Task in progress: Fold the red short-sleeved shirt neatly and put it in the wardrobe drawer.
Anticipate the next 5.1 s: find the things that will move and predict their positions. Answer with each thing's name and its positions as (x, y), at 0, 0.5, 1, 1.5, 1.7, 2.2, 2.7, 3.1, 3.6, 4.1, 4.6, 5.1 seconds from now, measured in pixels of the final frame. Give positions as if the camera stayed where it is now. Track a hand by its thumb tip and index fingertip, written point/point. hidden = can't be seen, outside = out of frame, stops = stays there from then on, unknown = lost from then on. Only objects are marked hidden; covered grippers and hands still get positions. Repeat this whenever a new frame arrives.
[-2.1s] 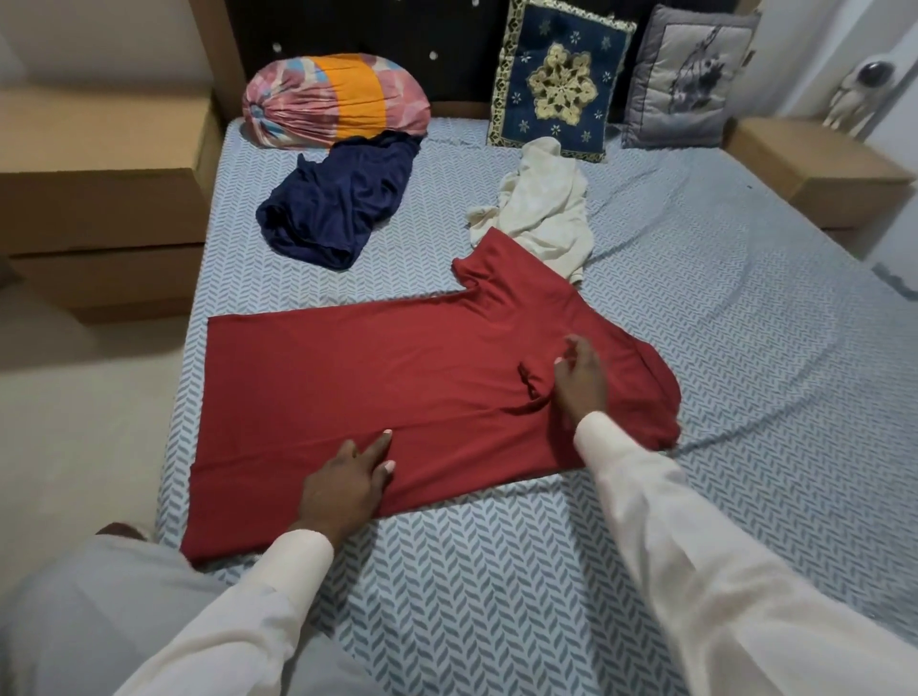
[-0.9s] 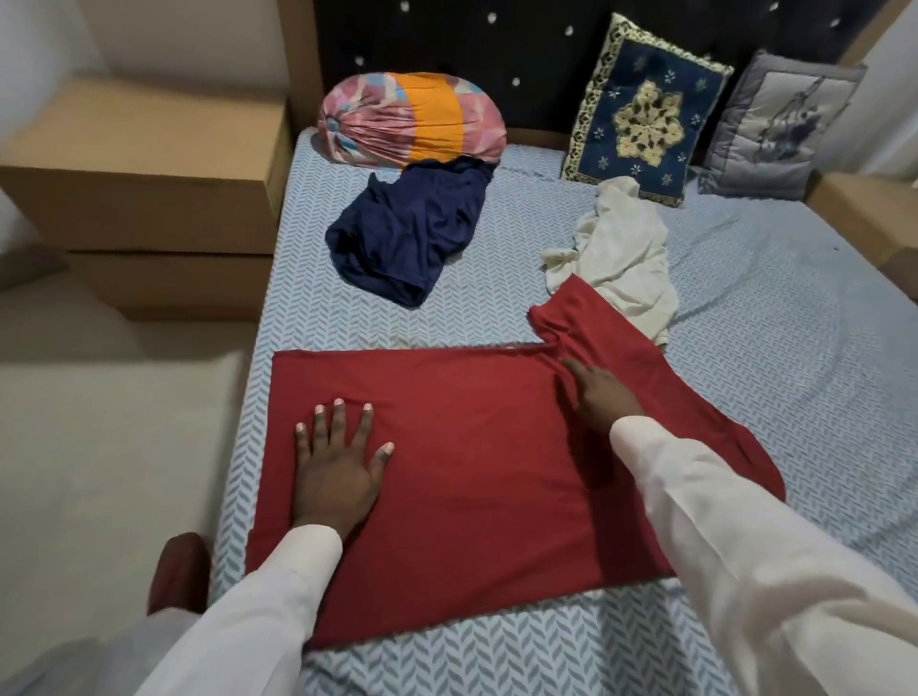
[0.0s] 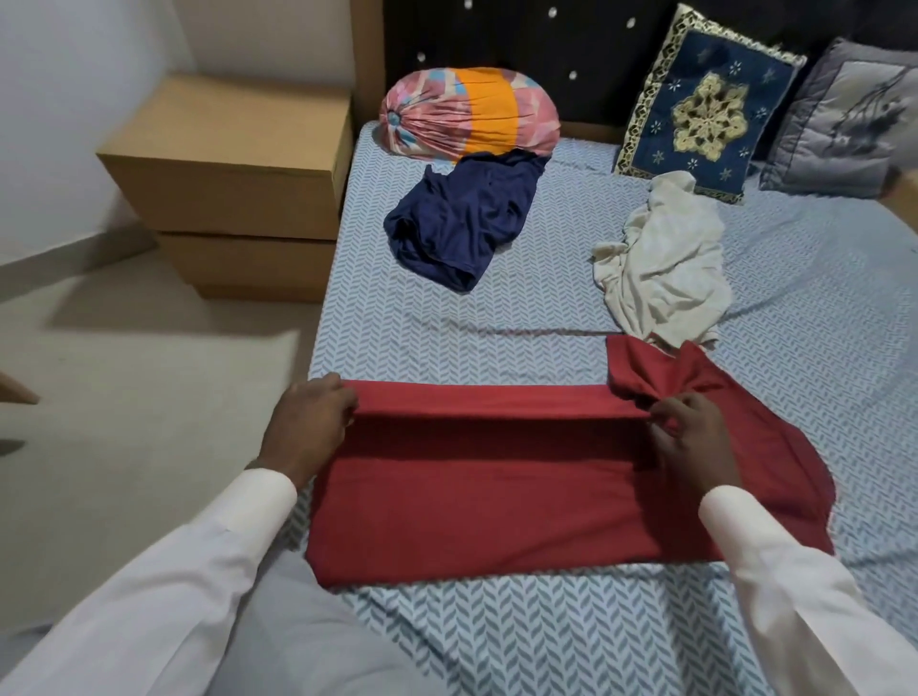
red short-sleeved polo shirt: (552, 481) (574, 486) (561, 478) (550, 480) (545, 477) (552, 476) (543, 478) (563, 486) (589, 496) (600, 493) (630, 488) (619, 486)
left hand: (340, 423)/(345, 417) (368, 490)/(379, 458) (486, 489)/(451, 434) (441, 451)/(411, 411) (442, 452)/(410, 409) (437, 442)/(411, 411) (436, 449)/(405, 409) (373, 475)/(330, 444) (331, 533)/(317, 517) (362, 543)/(373, 521) (450, 547)/(441, 505) (432, 534)/(412, 522)
right hand: (653, 428)/(651, 419) (640, 453)/(642, 432) (746, 414)/(784, 414) (747, 415)/(765, 419) (721, 403)/(727, 412) (725, 414)/(731, 407) (708, 436)/(725, 409) (591, 464)/(582, 443) (314, 453)/(353, 427) (362, 421)/(378, 418) (441, 435)/(449, 401) (394, 469)/(427, 440)

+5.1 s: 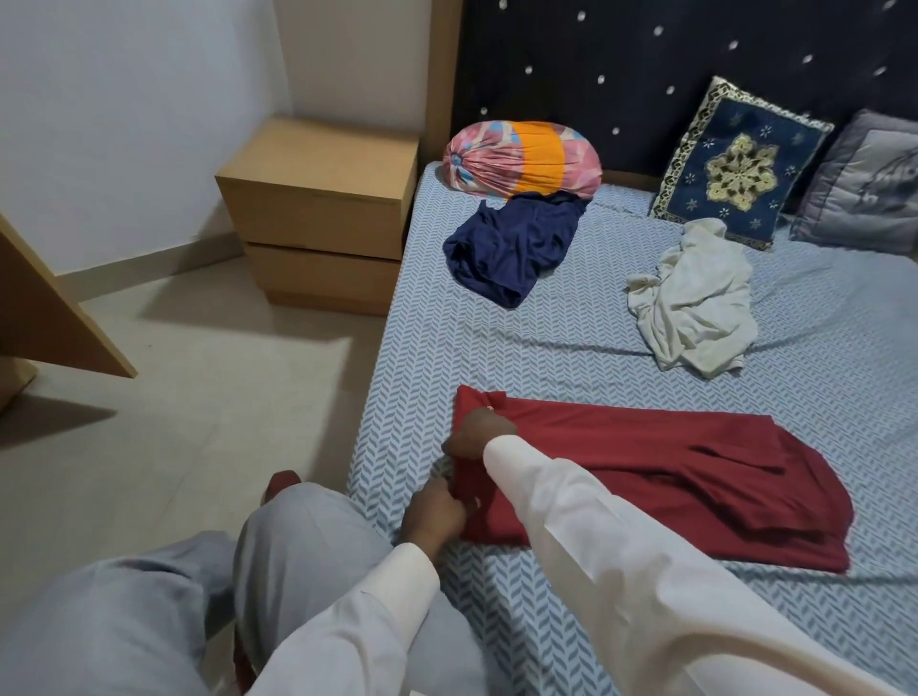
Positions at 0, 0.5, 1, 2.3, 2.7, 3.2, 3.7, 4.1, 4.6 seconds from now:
red short-sleeved polo shirt: (645, 474) (557, 441) (586, 457) (626, 474) (625, 476) (609, 478) (595, 470) (544, 439) (491, 429)
left hand: (479, 499)/(459, 493) (335, 433)/(324, 432) (456, 496)/(449, 428) (537, 544)/(546, 505) (541, 526)/(537, 512) (551, 518)/(531, 525) (534, 513)/(520, 520) (470, 445)/(464, 453) (496, 471)/(474, 465)
right hand: (448, 445)/(474, 427) (350, 371)/(355, 363) (500, 424)/(499, 376) (715, 505)/(745, 472) (720, 521)/(735, 487) (554, 401)/(557, 390) (527, 401)/(535, 388) (502, 361)/(511, 355) (567, 412)/(557, 406)

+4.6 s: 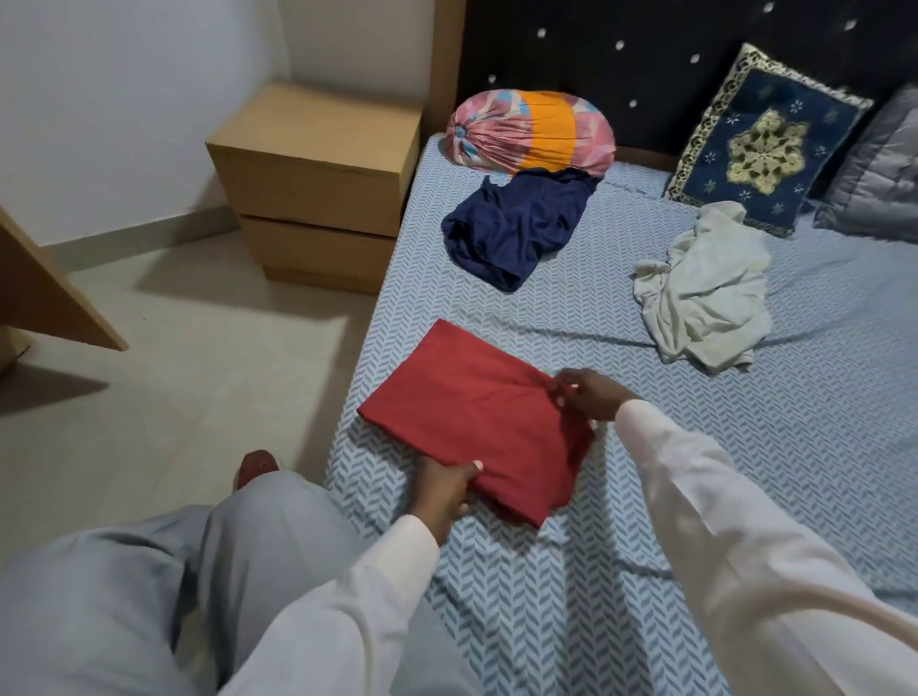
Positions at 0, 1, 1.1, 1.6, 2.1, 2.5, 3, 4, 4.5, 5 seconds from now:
red short-sleeved polo shirt: (480, 419) (545, 393) (552, 392) (521, 473) (508, 493) (508, 499) (494, 491) (503, 489) (502, 484) (502, 481)
left hand: (481, 465)/(460, 457) (461, 410)/(484, 360) (470, 400)/(481, 344) (459, 324)/(472, 356) (430, 559)/(423, 523) (478, 490)/(482, 441) (451, 393)/(454, 383) (463, 383)/(463, 396) (440, 385)/(443, 360) (449, 426)/(437, 432)
right hand: (562, 404)/(552, 397) (615, 390)/(601, 365) (630, 378)/(628, 357) (624, 370)/(621, 362) (559, 567)/(583, 549) (520, 407)/(517, 411) (479, 406)/(486, 403) (544, 392)/(543, 391) (573, 386)/(577, 380) (555, 437)/(572, 446)

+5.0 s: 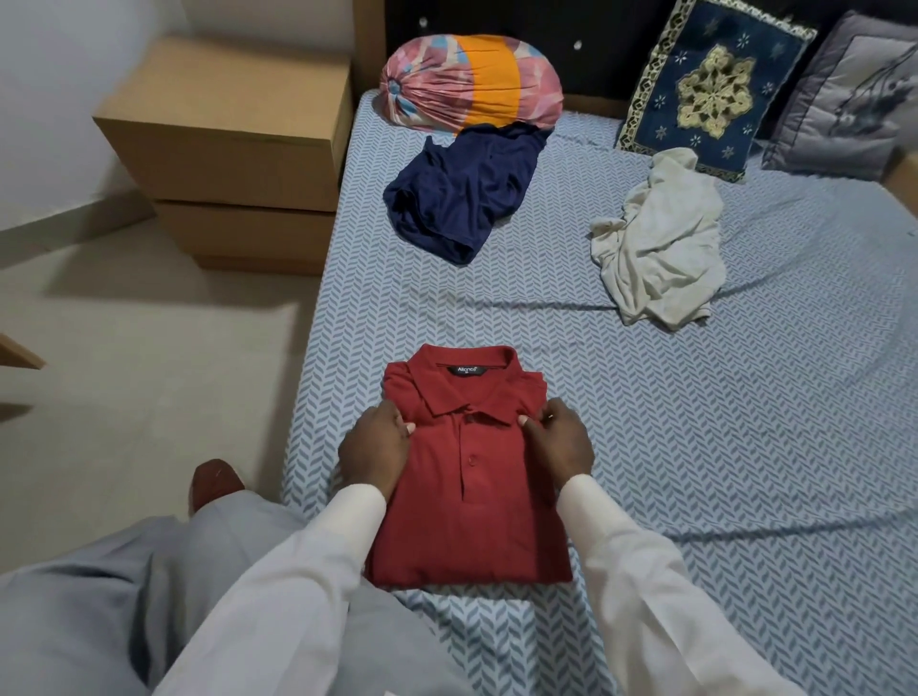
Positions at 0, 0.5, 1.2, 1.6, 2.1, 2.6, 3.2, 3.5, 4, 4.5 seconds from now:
red short-sleeved polo shirt: (469, 471) (471, 473) (468, 472) (469, 481) (468, 481) (468, 478) (471, 472) (473, 472) (430, 459) (137, 358)
left hand: (408, 420)/(396, 429) (437, 416)/(412, 382) (452, 524)/(432, 450) (449, 575)/(449, 526) (416, 539)/(360, 494) (396, 544)/(382, 520) (415, 454)/(397, 384) (427, 469)/(409, 397) (384, 449)/(382, 360) (105, 392)/(89, 290)
right hand: (520, 417)/(538, 424) (522, 418)/(525, 395) (516, 495)/(526, 460) (492, 549)/(502, 528) (511, 555)/(566, 519) (524, 544)/(550, 526) (511, 449)/(548, 418) (514, 467)/(519, 416) (476, 449)/(472, 369) (228, 365)/(218, 278)

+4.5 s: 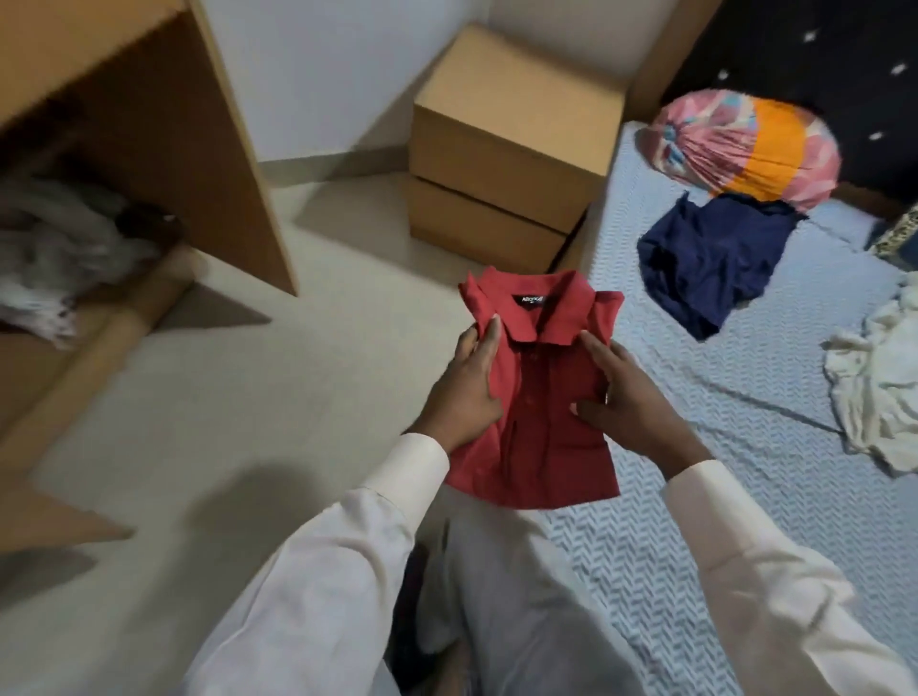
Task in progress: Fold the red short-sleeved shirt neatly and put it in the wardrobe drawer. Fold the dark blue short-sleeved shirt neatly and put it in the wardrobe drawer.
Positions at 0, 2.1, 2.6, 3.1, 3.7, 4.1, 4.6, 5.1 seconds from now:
red short-sleeved polo shirt: (538, 395) outside outside outside hidden hidden hidden hidden
dark blue short-sleeved shirt: (713, 258) (713, 258) (713, 258) (713, 258) (713, 258) (713, 258) (712, 257) (721, 322)
left hand: (485, 403)/(493, 317) outside outside (142, 233)/(161, 224) (483, 412)/(486, 409) (625, 414)/(612, 393) (619, 455)/(620, 386) (633, 447)/(614, 390)
right hand: (578, 412)/(584, 335) outside outside (257, 237)/(239, 209) (539, 395)/(531, 382) (663, 376)/(674, 355) (690, 345)/(688, 335) (709, 431)/(721, 446)

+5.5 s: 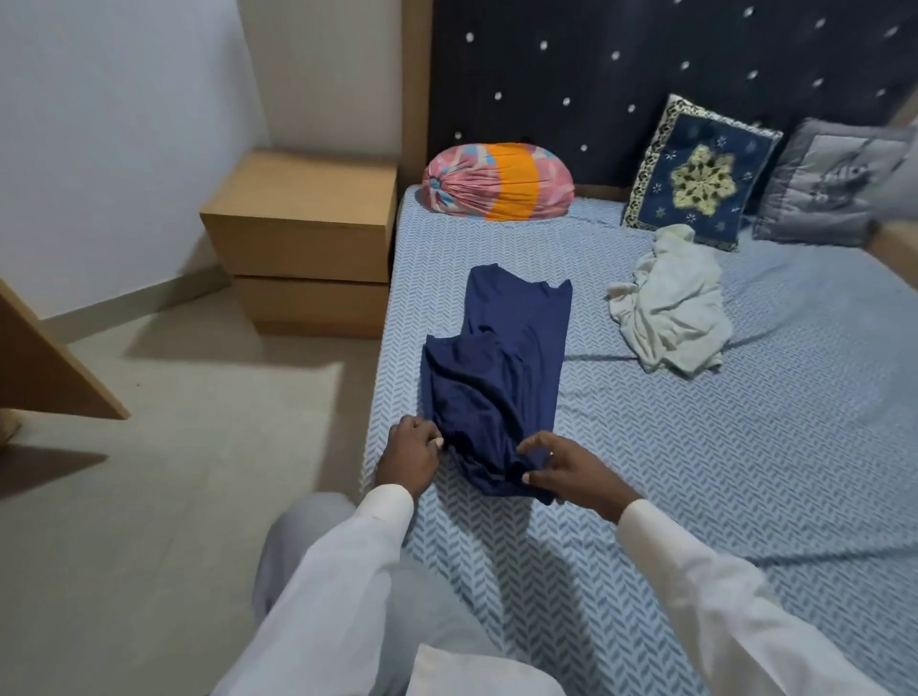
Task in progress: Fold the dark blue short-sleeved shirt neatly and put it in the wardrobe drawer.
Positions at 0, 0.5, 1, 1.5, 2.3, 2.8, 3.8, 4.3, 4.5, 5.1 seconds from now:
dark blue short-sleeved shirt: (498, 380) (522, 394) (511, 395) (554, 412) (515, 397) (507, 398) (594, 426) (571, 418) (584, 497) (554, 316)
left hand: (433, 443)/(437, 446) (472, 499)/(480, 498) (439, 474)/(437, 459) (472, 476)/(475, 473) (318, 423)/(322, 415) (417, 486)/(431, 445) (469, 485)/(482, 471) (522, 464)/(540, 414) (511, 447)/(507, 436) (413, 220)/(438, 207)
right hand: (528, 476)/(527, 466) (686, 404)/(696, 392) (550, 457)/(558, 455) (669, 474)/(702, 459) (566, 513)/(566, 498) (594, 478)/(592, 467) (568, 470)/(568, 464) (558, 440)/(559, 448) (581, 472)/(563, 460) (747, 256)/(741, 214)

